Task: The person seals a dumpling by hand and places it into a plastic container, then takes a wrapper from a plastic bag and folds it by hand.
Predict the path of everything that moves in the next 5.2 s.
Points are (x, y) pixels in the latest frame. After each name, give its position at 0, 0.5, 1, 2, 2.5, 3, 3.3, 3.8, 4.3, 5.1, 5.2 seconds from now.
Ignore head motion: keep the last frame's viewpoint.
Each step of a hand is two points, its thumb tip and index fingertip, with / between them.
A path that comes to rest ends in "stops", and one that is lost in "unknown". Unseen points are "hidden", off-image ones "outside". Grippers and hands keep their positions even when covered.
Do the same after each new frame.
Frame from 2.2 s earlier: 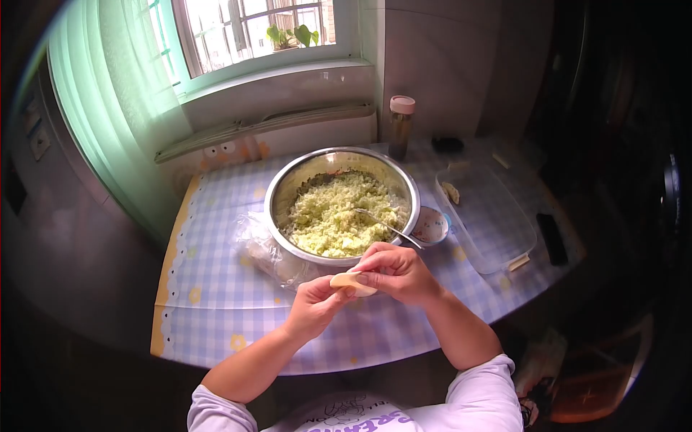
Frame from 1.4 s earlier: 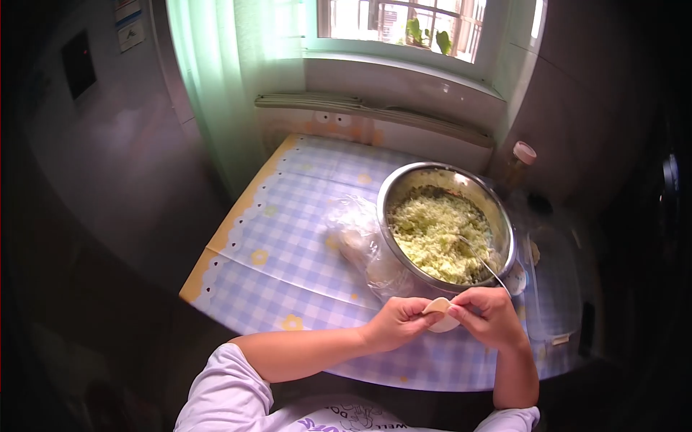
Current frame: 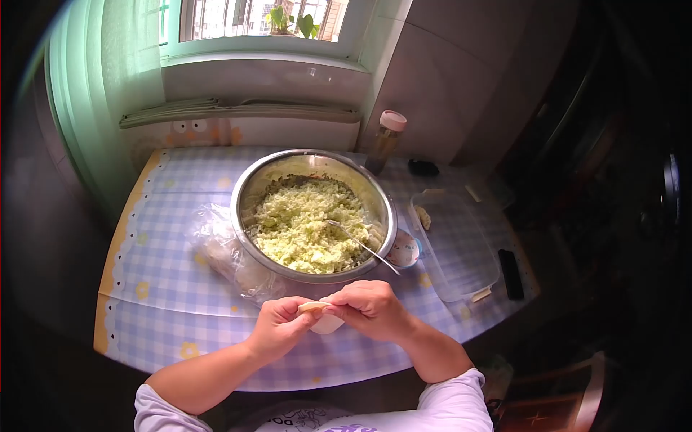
left hand: (316, 313)/(324, 310) (322, 319)/(327, 316) (320, 317)/(328, 313) (330, 321)/(335, 317) (330, 321)/(335, 318) (331, 319)/(336, 316) (329, 321)/(335, 319) (328, 320)/(332, 319) (321, 312)/(327, 310) stops
right hand: (329, 310)/(326, 303) (328, 311)/(323, 303) (328, 308)/(324, 303) (502, 274)/(518, 264) (503, 273)/(521, 261) (492, 225)/(491, 224) (348, 324)/(349, 309) (334, 316)/(340, 305) (331, 308)/(341, 304) (327, 306)/(333, 302) (328, 306)/(331, 300)

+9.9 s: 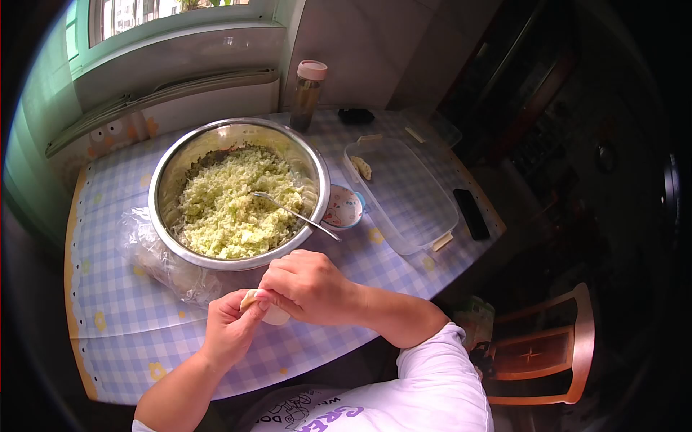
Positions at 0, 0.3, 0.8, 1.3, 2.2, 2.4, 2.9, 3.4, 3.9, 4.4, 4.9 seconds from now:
right hand: (263, 295)/(271, 288) (266, 284)/(267, 283) (269, 295)/(266, 289) (273, 291)/(273, 284) (275, 287)/(269, 281) (273, 293)/(267, 284) (270, 296)/(273, 291) (270, 293)/(266, 286) stops

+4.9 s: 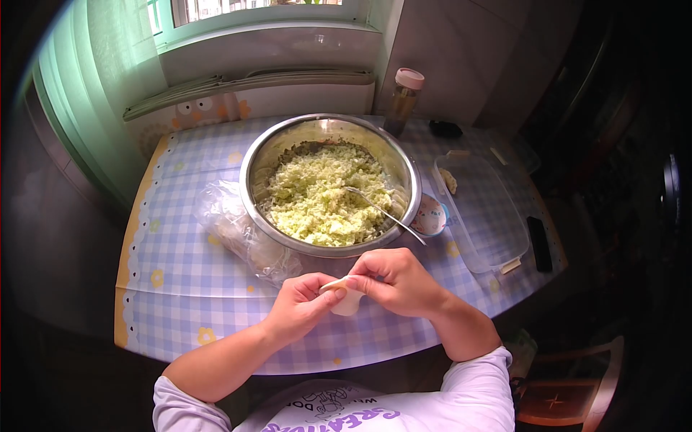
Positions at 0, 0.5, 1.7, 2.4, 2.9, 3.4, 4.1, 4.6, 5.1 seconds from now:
right hand: (352, 281)/(353, 280) (352, 275)/(346, 269) (351, 288)/(348, 280) (357, 279)/(354, 277) (356, 291)/(352, 282) (355, 289)/(358, 285) (354, 278)/(344, 273) (355, 291)/(358, 285) (356, 296)/(353, 282)

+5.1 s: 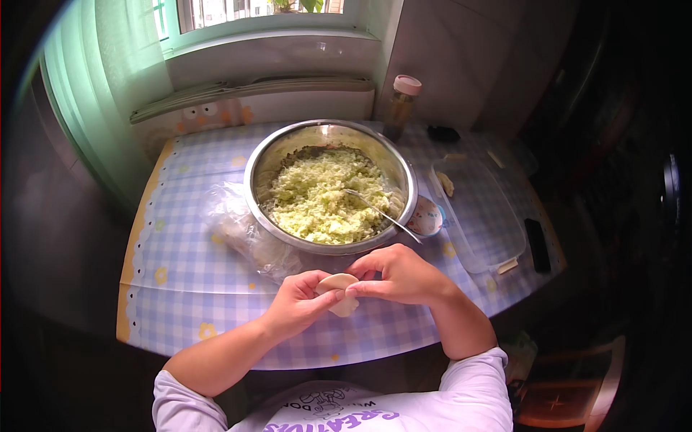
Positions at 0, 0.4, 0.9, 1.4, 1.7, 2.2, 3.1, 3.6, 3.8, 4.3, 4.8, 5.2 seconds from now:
right hand: (353, 291)/(350, 278) (353, 289)/(355, 284) (354, 278)/(354, 276) (353, 279)/(352, 275) (349, 276)/(350, 274) (348, 276)/(345, 265) (354, 267)/(347, 268) (352, 282)/(356, 280) (346, 290)/(353, 290) (352, 283)/(349, 281) stops

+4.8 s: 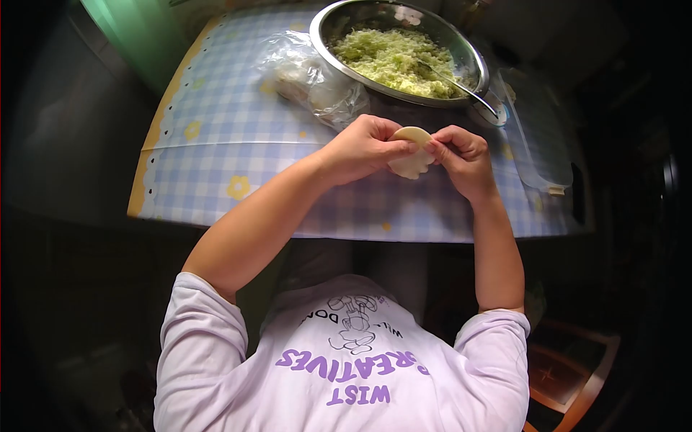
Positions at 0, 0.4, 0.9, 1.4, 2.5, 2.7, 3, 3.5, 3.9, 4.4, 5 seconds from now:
round white dumpling wrapper: (410, 152) (409, 154) (405, 145) (409, 152) (410, 142) stops
left hand: (416, 147)/(420, 148) (415, 148)/(418, 150) (411, 138)/(421, 139) (413, 148)/(422, 148) (414, 137)/(425, 142) (413, 141)/(423, 143) (413, 137)/(420, 139) (412, 142)/(422, 143) (409, 135)/(418, 138) (410, 136)/(420, 138) (410, 143)/(419, 143)
right hand: (427, 144)/(426, 144) (425, 145)/(424, 140) (419, 131)/(424, 127) (421, 138)/(427, 136) (419, 128)/(417, 130) (418, 128)/(419, 132) (425, 122)/(418, 129) (417, 132)/(419, 131) (424, 124)/(423, 127) stops

